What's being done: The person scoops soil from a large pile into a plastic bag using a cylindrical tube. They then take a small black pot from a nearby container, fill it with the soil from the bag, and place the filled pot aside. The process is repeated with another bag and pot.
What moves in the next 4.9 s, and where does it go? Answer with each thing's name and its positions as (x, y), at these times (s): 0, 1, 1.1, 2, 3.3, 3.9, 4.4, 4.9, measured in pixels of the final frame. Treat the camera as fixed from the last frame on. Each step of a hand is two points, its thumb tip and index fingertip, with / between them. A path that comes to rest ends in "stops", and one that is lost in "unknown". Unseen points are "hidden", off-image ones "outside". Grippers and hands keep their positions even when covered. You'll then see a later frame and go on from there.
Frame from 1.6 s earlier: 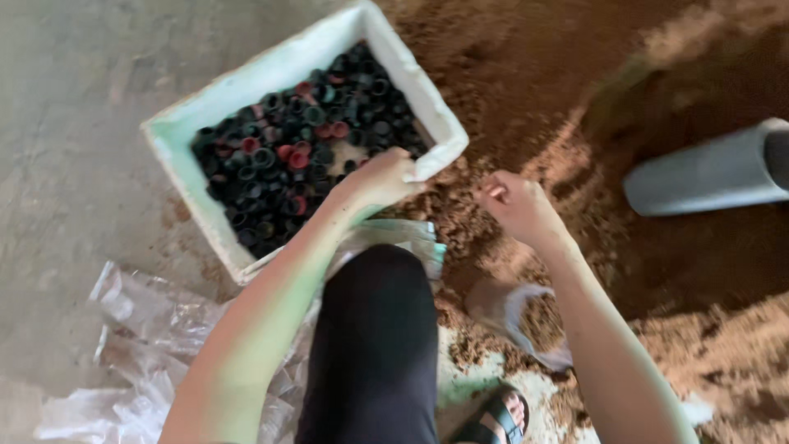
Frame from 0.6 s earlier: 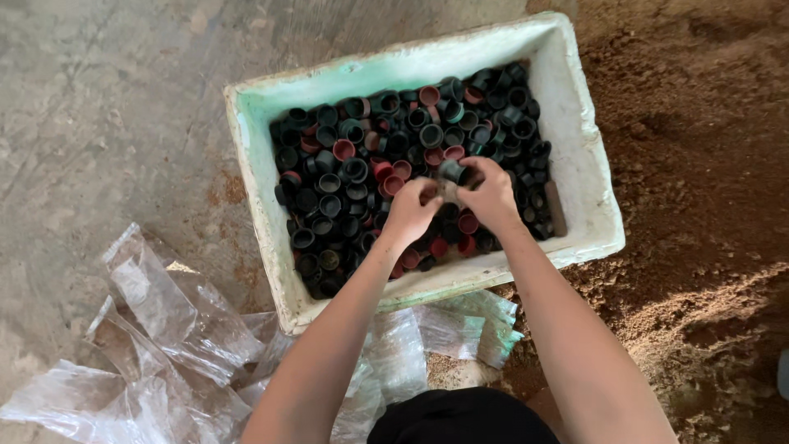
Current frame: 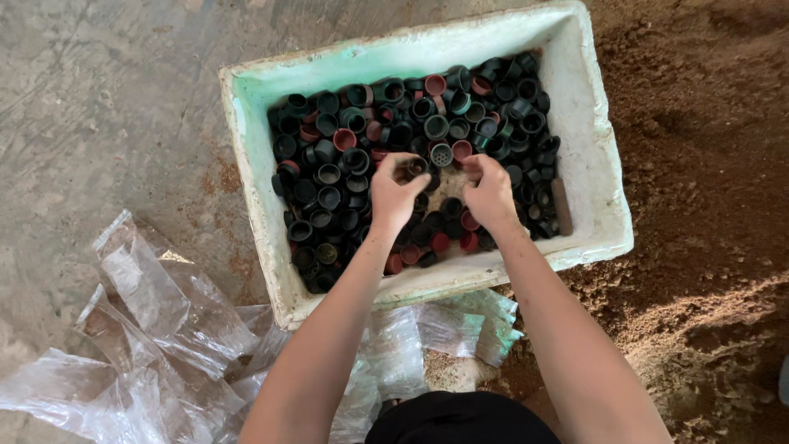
black plastic neck ring: (412, 169) (405, 176) (407, 180) (656, 296) outside outside outside outside
small black plastic cap: hidden hidden hidden (702, 372) outside outside outside outside
left hand: (429, 175)/(417, 155) (420, 184)/(406, 165) (420, 188)/(407, 168) (655, 330)/(670, 289) outside outside outside outside
right hand: (467, 186)/(464, 163) (430, 197)/(436, 179) (434, 197)/(437, 180) (673, 389)/(697, 365) outside outside outside outside

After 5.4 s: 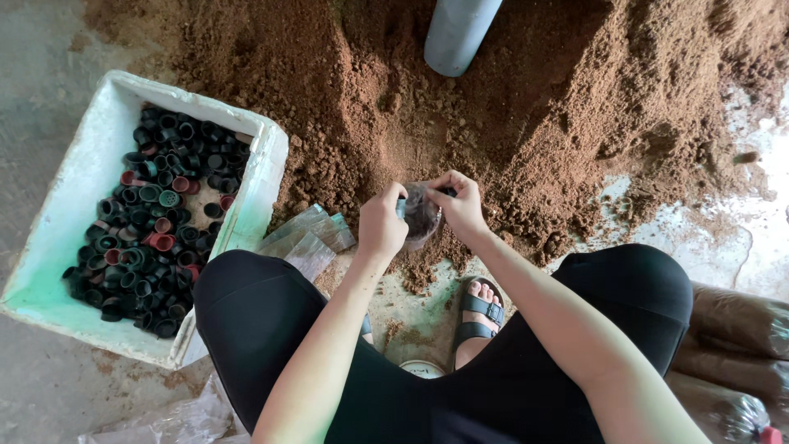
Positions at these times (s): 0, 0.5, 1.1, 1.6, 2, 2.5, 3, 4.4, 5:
small black plastic cap: (448, 192) (441, 203) (435, 206) (440, 206) (444, 204) (438, 200) (436, 203) (439, 210) (443, 214)
left hand: (399, 211)/(405, 197) (410, 204)/(397, 191) (422, 211)/(404, 196) (414, 204)/(405, 194) (432, 212)/(418, 197) (427, 216)/(420, 198) (419, 206)/(407, 196) (416, 215)/(403, 188) (420, 221)/(416, 202)
right hand: (424, 192)/(428, 186) (423, 222)/(417, 177) (420, 199)/(424, 203) (420, 199)/(423, 204) (425, 199)/(429, 203) (419, 202)/(422, 196) (419, 213)/(419, 197) (423, 211)/(426, 206) (430, 214)/(441, 209)

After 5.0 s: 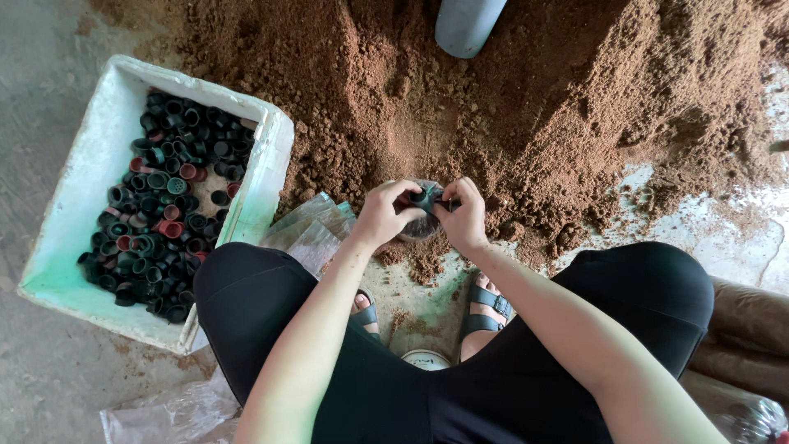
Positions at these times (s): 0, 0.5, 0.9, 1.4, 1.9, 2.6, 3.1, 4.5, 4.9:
black plastic neck ring: (419, 196) (420, 199) (419, 200) (414, 195) (404, 180) (395, 184) (399, 188) (406, 195) (409, 195)
left hand: (425, 213)/(421, 193) (416, 199)/(420, 199) (410, 197)/(413, 199) (418, 197)/(407, 206) (396, 192)/(407, 154) (398, 194)/(389, 174) (402, 191)/(401, 172) (411, 209)/(412, 186) (410, 207)/(415, 182)
right hand: (436, 205)/(447, 200) (433, 205)/(433, 197) (429, 204)/(431, 197) (427, 204)/(427, 194) (421, 203)/(427, 194) (419, 204)/(426, 194) (422, 200)/(421, 198) (420, 195)/(428, 197) (421, 193)/(427, 196)

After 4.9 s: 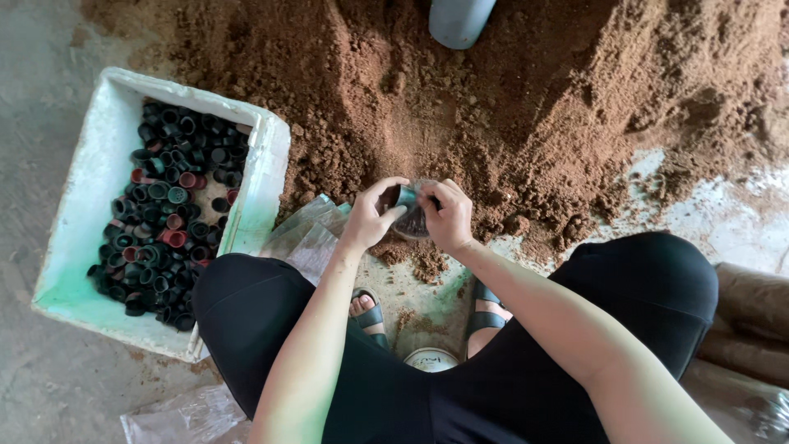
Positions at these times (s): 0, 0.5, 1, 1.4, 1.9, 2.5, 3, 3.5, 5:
small black plastic cap: (435, 202) (448, 195) (449, 198) (451, 197) (449, 191) (444, 192) (441, 193) (434, 199) (426, 190)
clear plastic bag of soil: (413, 217) (421, 216) (422, 218) (424, 216) (429, 218) (425, 215) (421, 216) stops
left hand: (406, 209)/(410, 182) (415, 204)/(414, 179) (420, 205)/(418, 179) (421, 204)/(418, 178) (431, 207)/(416, 183) (423, 206)/(417, 190) (407, 198)/(416, 194) (408, 189)/(409, 196) (415, 188)/(405, 190)
right hand: (417, 194)/(423, 197) (425, 198)/(430, 193) (428, 203)/(433, 193) (429, 201)/(434, 192) (431, 203)/(431, 192) (416, 202)/(420, 204) (417, 204)/(424, 192) (409, 206)/(412, 181) (416, 202)/(417, 195)

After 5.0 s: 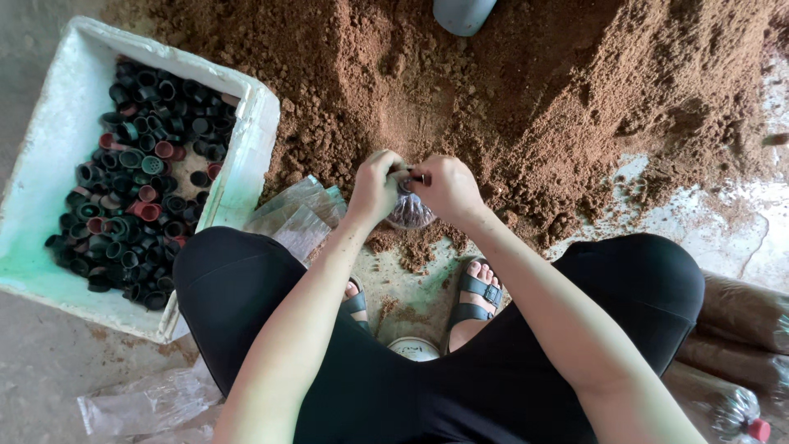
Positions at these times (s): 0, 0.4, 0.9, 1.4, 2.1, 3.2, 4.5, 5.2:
black plastic neck ring: (401, 176) (404, 180) (384, 149) (393, 166) (403, 185) (396, 182) (398, 184) (406, 196)
small black plastic cap: (423, 179) (430, 173) (442, 179) (440, 143) (434, 179) (421, 185) hidden hidden
left hand: (411, 176)/(401, 177) (417, 203)/(417, 164) (369, 137)/(384, 142) (406, 229)/(395, 150) (409, 187)/(407, 189) (402, 192)/(407, 180) (418, 194)/(419, 177) (428, 207)/(420, 180)
right hand: (412, 190)/(413, 183) (415, 181)/(417, 182) (411, 182)/(414, 151) (438, 154)/(435, 137) (432, 181)/(422, 169) (408, 198)/(426, 175) (419, 190)/(420, 193) (416, 194)/(423, 193)

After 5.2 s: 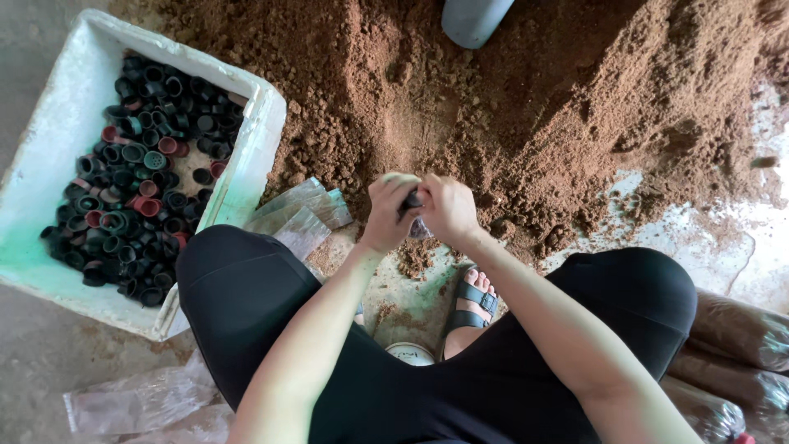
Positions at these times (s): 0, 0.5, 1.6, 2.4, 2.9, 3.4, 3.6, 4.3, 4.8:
left hand: (430, 212)/(423, 185) (432, 212)/(420, 190) (435, 208)/(424, 197) (412, 201)/(423, 199) (428, 202)/(413, 179) (415, 197)/(414, 197) (417, 192)/(417, 195) (431, 201)/(419, 202) (433, 206)/(414, 203)
right hand: (418, 199)/(426, 198) (420, 189)/(424, 193) (414, 201)/(423, 193) (399, 205)/(405, 206) (414, 202)/(417, 197) (412, 193)/(419, 197) (422, 189)/(423, 196) (435, 188)/(435, 190) (432, 201)/(435, 199)

